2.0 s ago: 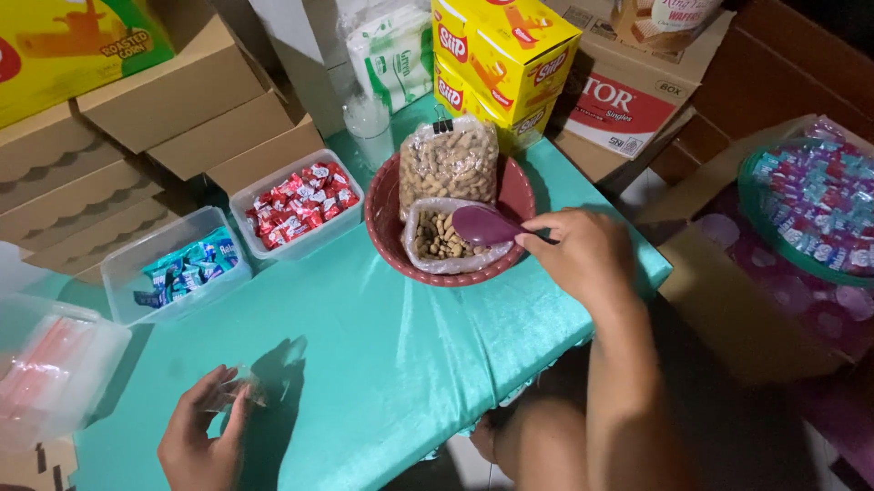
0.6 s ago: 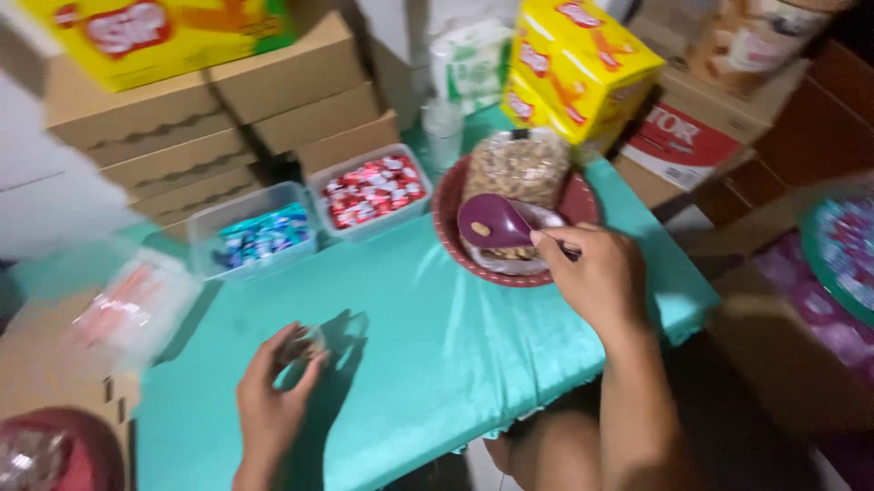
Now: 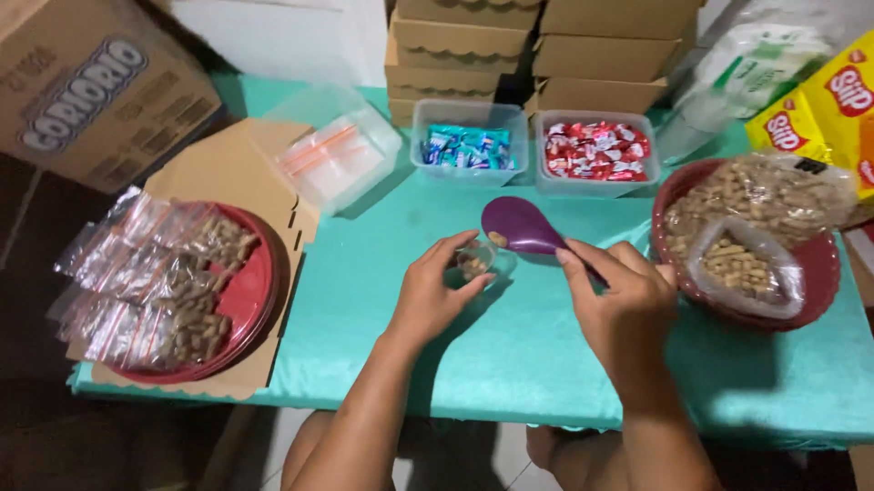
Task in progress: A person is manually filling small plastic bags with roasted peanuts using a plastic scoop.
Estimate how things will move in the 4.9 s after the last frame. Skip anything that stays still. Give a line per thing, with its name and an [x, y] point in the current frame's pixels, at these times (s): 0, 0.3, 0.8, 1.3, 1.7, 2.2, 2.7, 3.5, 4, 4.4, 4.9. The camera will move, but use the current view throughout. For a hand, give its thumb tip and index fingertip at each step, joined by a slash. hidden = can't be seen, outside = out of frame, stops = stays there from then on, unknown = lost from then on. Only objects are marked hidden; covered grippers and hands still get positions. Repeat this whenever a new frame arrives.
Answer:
purple plastic scoop: [538, 237] [521, 247] [541, 243] [710, 229] [728, 268] [720, 268] [772, 284] stops
small clear zip bag of peanuts: [474, 263] [469, 261] [471, 259] [462, 263] [464, 265] [461, 267] [461, 260] [446, 254] [447, 253] [450, 246] [448, 254]
left hand: [490, 280]/[476, 232] [485, 273]/[469, 231] [489, 274]/[472, 229] [476, 276]/[463, 235] [470, 270]/[459, 236] [467, 270]/[457, 236] [474, 272]/[461, 233] [461, 262]/[444, 223] [463, 260]/[448, 222] [466, 257]/[450, 218] [467, 257]/[447, 235]
right hand: [563, 253]/[566, 244] [540, 260]/[543, 249] [565, 260]/[571, 246] [753, 261]/[764, 252] [781, 297]/[795, 285] [768, 295]/[790, 277] [713, 248]/[720, 239] [394, 407]/[374, 386] [182, 168]/[187, 175] unknown

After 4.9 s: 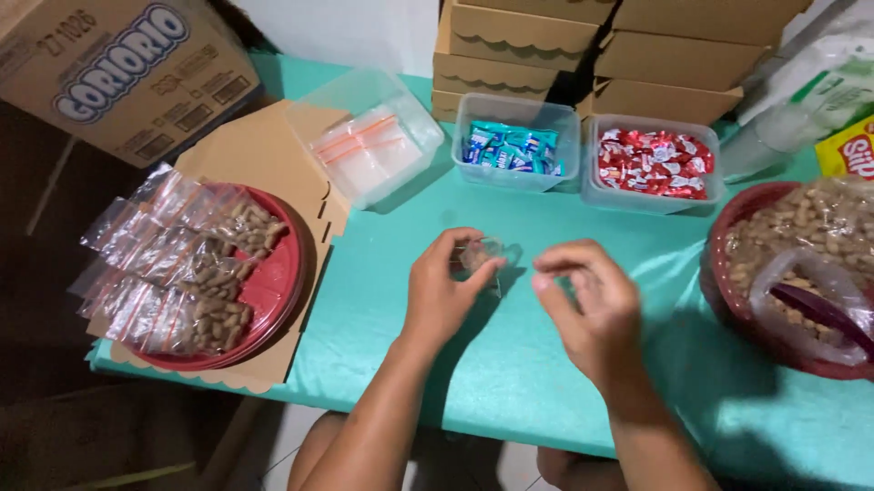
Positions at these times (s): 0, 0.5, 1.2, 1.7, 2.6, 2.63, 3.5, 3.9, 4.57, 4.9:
small clear zip bag of peanuts: [479, 259] [481, 269] [502, 269] [511, 261] [509, 278] [510, 279] [512, 290] [511, 290] [506, 288] [502, 286]
left hand: [500, 264]/[480, 239] [506, 258]/[474, 254] [495, 255]/[498, 246] [517, 266]/[528, 255] [510, 266]/[521, 247] [511, 268]/[522, 249] [515, 284]/[524, 244] [512, 282]/[520, 239] [514, 277]/[516, 236] [506, 272]/[501, 228]
right hand: [534, 287]/[540, 272] [483, 302]/[483, 271] [500, 275]/[499, 261] [509, 271]/[503, 257] [498, 290]/[496, 270] [497, 291]/[496, 270] [524, 265]/[523, 261] [530, 262]/[531, 260] [529, 264]/[525, 265] [524, 267]/[517, 270]

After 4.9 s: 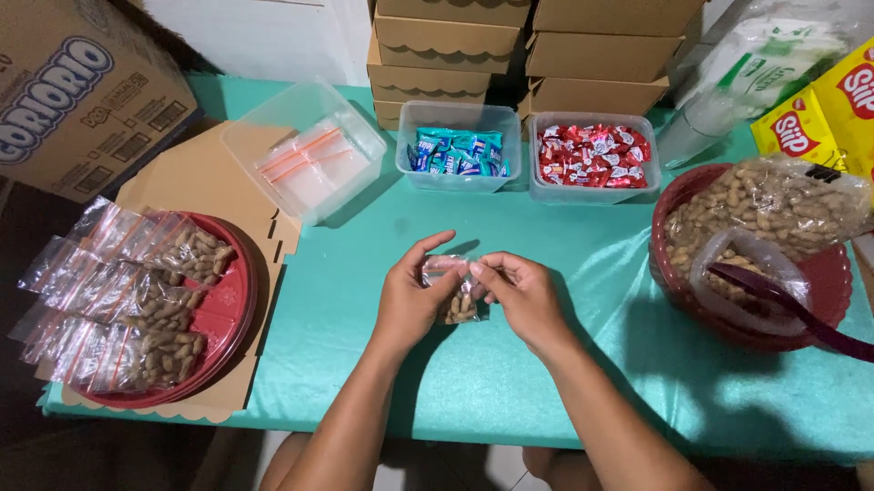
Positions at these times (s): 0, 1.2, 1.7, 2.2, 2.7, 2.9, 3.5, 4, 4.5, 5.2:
small clear zip bag of peanuts: [456, 289] [473, 282] [469, 275] [474, 283] [479, 295] [480, 303] [478, 293] [476, 281] [475, 260] [465, 247]
left hand: [458, 275]/[451, 232] [453, 265]/[439, 230] [453, 261]/[444, 242] [456, 267]/[447, 235] [459, 271]/[467, 270] [462, 279]/[468, 275] [451, 275]/[458, 272] [448, 260]/[453, 259] [480, 290]/[472, 258] [476, 273]/[466, 252]
right hand: [476, 268]/[471, 271] [497, 255]/[492, 261] [490, 260]/[501, 253] [469, 283]/[470, 248] [471, 279]/[472, 253] [469, 281]/[469, 266] [476, 270]/[475, 270] [493, 252]/[498, 256] [469, 276]/[480, 242] [474, 271]/[479, 243]

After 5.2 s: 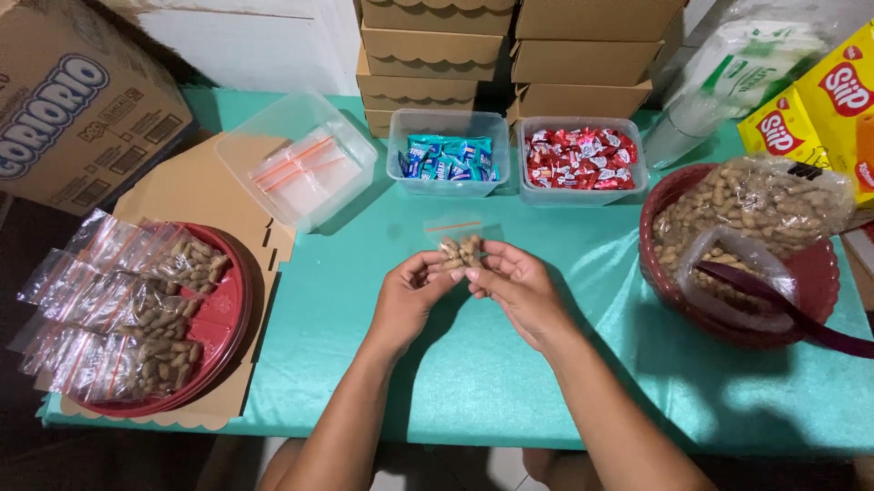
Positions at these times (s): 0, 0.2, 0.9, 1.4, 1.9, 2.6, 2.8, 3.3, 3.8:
small clear zip bag of peanuts: [457, 250] [460, 247] [461, 264] [460, 258] [458, 265] [457, 273] [460, 274] [463, 265] [456, 258]
left hand: [469, 275]/[459, 255] [465, 271]/[464, 263] [466, 269]/[464, 272] [455, 264]/[464, 276] [462, 262]/[470, 259] [457, 259]/[462, 264] [463, 264]/[467, 267] [465, 276]/[453, 239] [456, 272]/[440, 234]
right hand: [467, 273]/[472, 245] [467, 275]/[472, 249] [470, 271]/[472, 273] [473, 264]/[471, 269] [463, 273]/[467, 256] [464, 272]/[462, 257] [464, 265]/[461, 256] [475, 257]/[474, 245] [470, 266]/[477, 245]

